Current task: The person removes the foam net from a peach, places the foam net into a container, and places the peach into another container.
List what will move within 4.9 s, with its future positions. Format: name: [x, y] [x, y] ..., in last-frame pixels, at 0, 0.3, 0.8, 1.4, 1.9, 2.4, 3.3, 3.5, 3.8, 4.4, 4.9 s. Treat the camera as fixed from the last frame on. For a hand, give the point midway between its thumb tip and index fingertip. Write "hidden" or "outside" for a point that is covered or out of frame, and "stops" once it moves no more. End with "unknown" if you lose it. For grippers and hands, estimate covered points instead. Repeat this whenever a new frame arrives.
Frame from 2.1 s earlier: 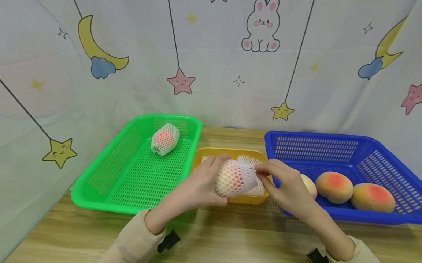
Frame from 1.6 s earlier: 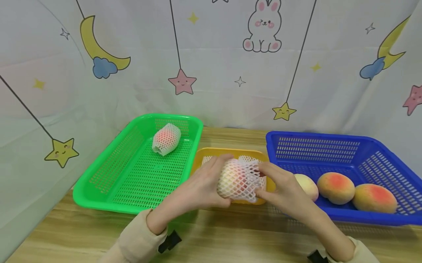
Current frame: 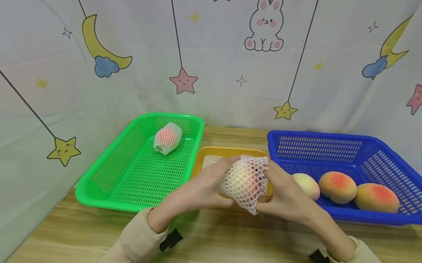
red and cream peach: [242, 182] [246, 181] [250, 180] [252, 179] [255, 177] [258, 176] [268, 167] [271, 165] [274, 162] [284, 153] [298, 146]
white foam net sleeve: [245, 183] [245, 182] [245, 180] [244, 177] [244, 175] [244, 174] [243, 165] [245, 162] [246, 160] [240, 151] [234, 152]
left hand: [234, 178] [234, 179] [232, 178] [230, 177] [225, 177] [221, 176] [222, 166] [224, 162] [223, 161] [214, 156] [217, 164]
right hand: [248, 186] [249, 185] [250, 182] [253, 180] [256, 179] [258, 177] [266, 169] [268, 166] [270, 163] [282, 154] [294, 146]

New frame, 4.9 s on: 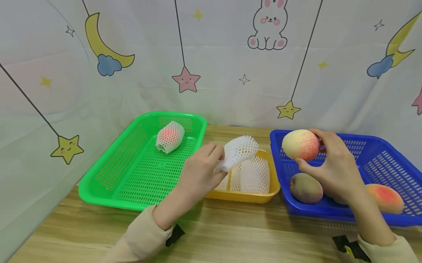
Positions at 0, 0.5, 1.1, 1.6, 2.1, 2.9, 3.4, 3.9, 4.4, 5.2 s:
red and cream peach: [301, 145] [318, 148] [316, 159] [316, 162] [317, 164] [311, 172] [307, 168] stops
white foam net sleeve: [237, 152] [239, 158] [237, 160] [238, 166] [238, 167] [237, 168] [237, 167] [237, 166] [236, 167] [235, 170]
left hand: [219, 163] [227, 166] [230, 165] [232, 172] [240, 179] [241, 185] [241, 182] [240, 179] [238, 172] [231, 165]
right hand: [297, 146] [313, 147] [312, 158] [312, 162] [312, 165] [303, 169] [305, 165] [305, 163] [304, 160] [288, 154]

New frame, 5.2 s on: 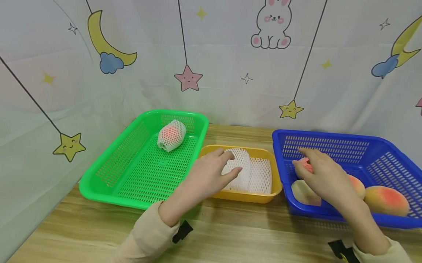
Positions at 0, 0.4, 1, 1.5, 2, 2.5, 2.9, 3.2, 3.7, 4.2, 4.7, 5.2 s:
left hand: [233, 165] [231, 163] [226, 164] [217, 169] [210, 174] [202, 173] [201, 162] [197, 152] [189, 137] [182, 127] [174, 124] [174, 125]
right hand: [290, 155] [278, 157] [273, 159] [273, 163] stops

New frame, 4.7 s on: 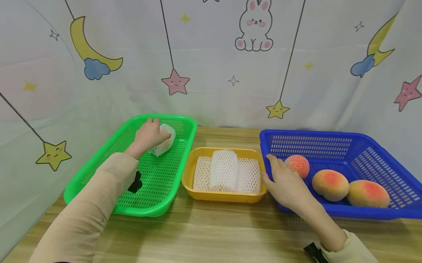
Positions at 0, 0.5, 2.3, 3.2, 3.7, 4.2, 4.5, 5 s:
red and cream peach: [162, 139] [162, 139] [163, 140] [162, 141] [163, 138] [168, 135] [173, 133] [182, 136]
white foam net sleeve: [163, 141] [163, 141] [165, 142] [163, 144] [165, 140] [170, 136] [175, 135] [184, 139]
left hand: [162, 127] [163, 129] [161, 137] [162, 142] [163, 134] [167, 130] [172, 130] [181, 133]

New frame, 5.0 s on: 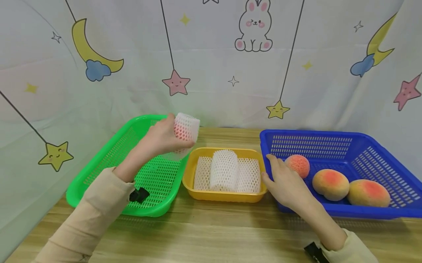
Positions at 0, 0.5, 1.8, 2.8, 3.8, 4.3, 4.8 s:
red and cream peach: [182, 136] [192, 138] [216, 149] [222, 157] [224, 158] [230, 161] [234, 164]
white foam net sleeve: [183, 137] [193, 138] [217, 149] [221, 157] [221, 156] [226, 159] [230, 163]
left hand: [181, 134] [191, 137] [215, 141] [220, 151] [217, 148] [218, 149] [224, 152]

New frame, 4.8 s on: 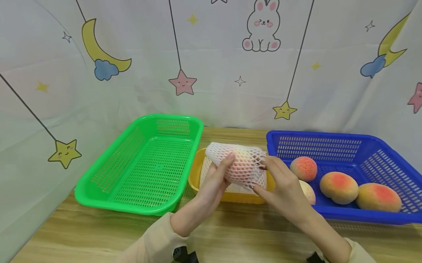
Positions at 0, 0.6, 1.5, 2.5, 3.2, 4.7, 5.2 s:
red and cream peach: [241, 165] [246, 169] [250, 166] [253, 163] [258, 162] [280, 157] [298, 159]
white foam net sleeve: [237, 164] [242, 167] [244, 165] [240, 161] [237, 157] [224, 144] [235, 148]
left hand: [230, 153] [236, 156] [227, 150] [222, 150] [216, 148] [205, 140] [214, 155]
right hand: [251, 173] [251, 175] [254, 170] [256, 169] [257, 164] [277, 159] [292, 158]

